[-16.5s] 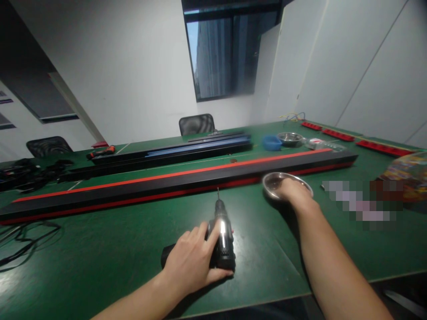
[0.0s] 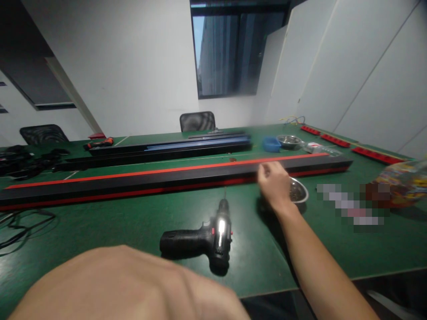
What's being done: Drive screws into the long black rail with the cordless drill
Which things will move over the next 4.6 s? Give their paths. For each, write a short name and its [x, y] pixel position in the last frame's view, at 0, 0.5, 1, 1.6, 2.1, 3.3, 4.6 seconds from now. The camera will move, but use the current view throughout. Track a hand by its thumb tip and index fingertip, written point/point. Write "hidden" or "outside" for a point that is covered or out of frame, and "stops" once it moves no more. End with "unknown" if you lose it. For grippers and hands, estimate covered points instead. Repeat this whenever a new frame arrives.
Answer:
black cordless drill: [219, 238] [220, 238] [221, 238] [219, 231] [219, 230] [219, 229] [221, 235]
right hand: [262, 167]/[259, 167] [230, 186]/[228, 187] [229, 188]/[227, 189] [244, 181]/[244, 186] [271, 177]/[273, 180] [250, 199]/[247, 202] [258, 194]/[253, 196]

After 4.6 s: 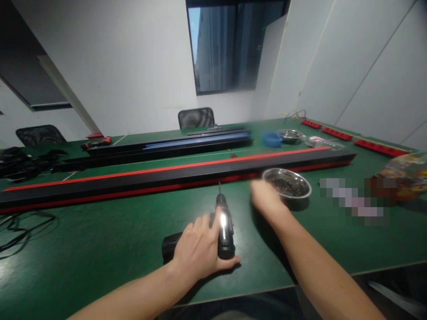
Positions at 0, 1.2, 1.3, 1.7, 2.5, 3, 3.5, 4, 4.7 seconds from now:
left hand: [236, 259]/[221, 209] [234, 250]/[218, 204] [234, 250]/[218, 204] [234, 250]/[218, 203] [233, 264]/[223, 209] [236, 280]/[229, 216] [235, 279]/[229, 216] [234, 278]/[229, 215] [235, 254]/[219, 206]
right hand: [260, 190]/[255, 192] [260, 191]/[255, 192] [256, 187]/[254, 189] [272, 176]/[275, 178] [275, 180]/[280, 181] [273, 176]/[277, 178] [237, 181]/[236, 184] [238, 185]/[238, 190] [243, 176]/[244, 179]

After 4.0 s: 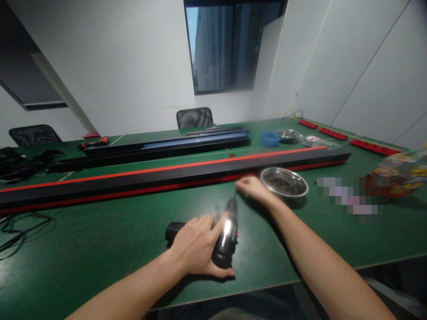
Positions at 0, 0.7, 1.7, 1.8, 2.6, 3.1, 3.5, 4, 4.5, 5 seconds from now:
black cordless drill: [225, 238] [220, 228] [219, 228] [221, 231] [225, 236] stops
left hand: [233, 276]/[227, 214] [234, 252]/[218, 205] [231, 257]/[219, 205] [232, 263]/[222, 207] [234, 275]/[226, 213] stops
right hand: [237, 184]/[236, 189] [242, 176]/[242, 178] [269, 182]/[275, 180] [271, 183]/[276, 181] [258, 170]/[255, 170] [235, 183]/[233, 186] stops

